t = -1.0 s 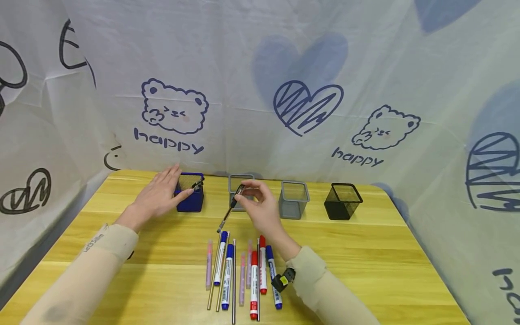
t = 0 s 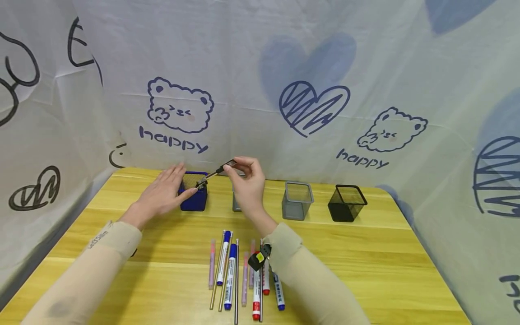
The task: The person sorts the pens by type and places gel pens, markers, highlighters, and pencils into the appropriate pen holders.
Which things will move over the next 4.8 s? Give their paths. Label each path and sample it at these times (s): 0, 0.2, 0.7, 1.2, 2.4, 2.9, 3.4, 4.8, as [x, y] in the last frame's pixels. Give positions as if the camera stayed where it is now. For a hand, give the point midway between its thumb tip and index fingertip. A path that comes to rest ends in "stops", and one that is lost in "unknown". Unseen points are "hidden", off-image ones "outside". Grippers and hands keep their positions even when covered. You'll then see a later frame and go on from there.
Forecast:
black gel pen: [215, 172] [211, 174] [204, 181] [200, 185] [199, 185] [199, 185] hidden hidden
right hand: [230, 164] [224, 163] [214, 169] [207, 177] [213, 184] [233, 187] [254, 197] [271, 237]

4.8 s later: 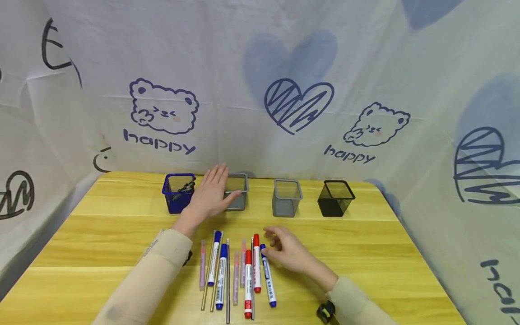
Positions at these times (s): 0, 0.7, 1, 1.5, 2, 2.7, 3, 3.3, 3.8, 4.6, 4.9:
blue-capped marker: [268, 276] [268, 274] [274, 277] [278, 277] [272, 251] [265, 185] [258, 180] [253, 182] [248, 188] [244, 193] [244, 193]
right hand: [261, 235] [260, 247] [261, 248] [263, 246] [271, 219] [278, 176] [271, 171] [264, 173] [255, 181] [251, 186] [255, 189]

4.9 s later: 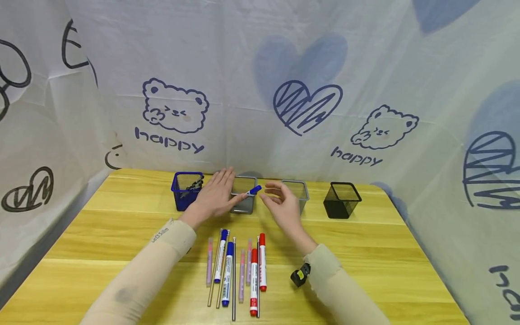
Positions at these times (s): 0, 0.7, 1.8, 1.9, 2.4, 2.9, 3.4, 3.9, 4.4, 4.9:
red-capped marker: [262, 263] [262, 263] [262, 262] [262, 262] [268, 262] [270, 260] [270, 248] [271, 209] [268, 184] [262, 177]
right hand: [262, 189] [262, 215] [258, 236] [258, 235] [260, 236] [260, 235] [265, 219] [276, 192] [277, 174] [270, 170]

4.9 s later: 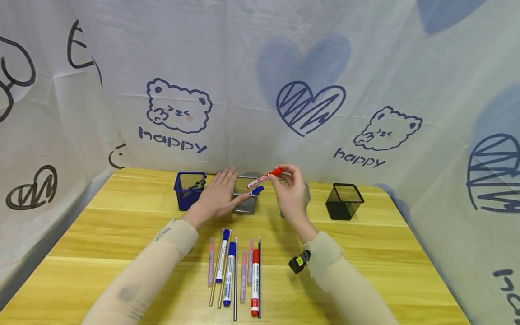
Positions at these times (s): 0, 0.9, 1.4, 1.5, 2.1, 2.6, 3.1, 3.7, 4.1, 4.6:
red-capped marker: [265, 178] [255, 187] stops
right hand: [272, 170] [259, 180] [260, 181] [262, 181] [265, 199] [258, 227] [253, 251] [249, 255] [248, 256] [250, 251]

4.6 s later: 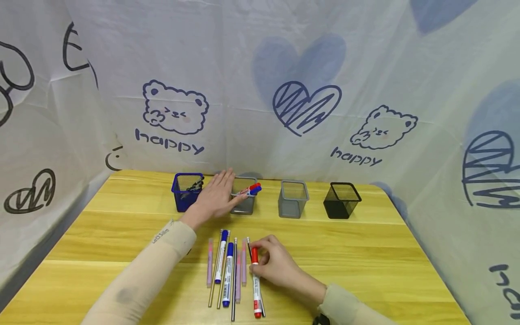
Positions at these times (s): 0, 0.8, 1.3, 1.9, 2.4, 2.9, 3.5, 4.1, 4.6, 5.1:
red-capped marker: [256, 283] [260, 251] [269, 218] [269, 188] [266, 177] [262, 175] [255, 182] stops
right hand: [249, 251] [262, 227] [276, 202] [280, 179] [275, 168] [269, 167] [257, 173] [258, 176] [260, 186] [250, 207]

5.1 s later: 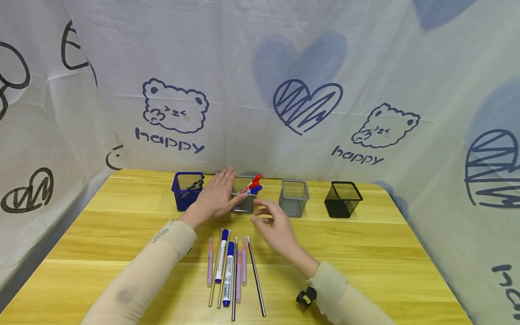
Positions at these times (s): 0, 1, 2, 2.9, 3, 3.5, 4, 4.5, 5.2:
blue-capped marker: [228, 274] [228, 275] [228, 278] [226, 283] [227, 284] [227, 289] [235, 289] [240, 286] [243, 258]
right hand: [250, 206] [228, 244] [222, 246] [219, 251] [220, 250] [219, 252] [223, 254] [225, 251] [240, 228]

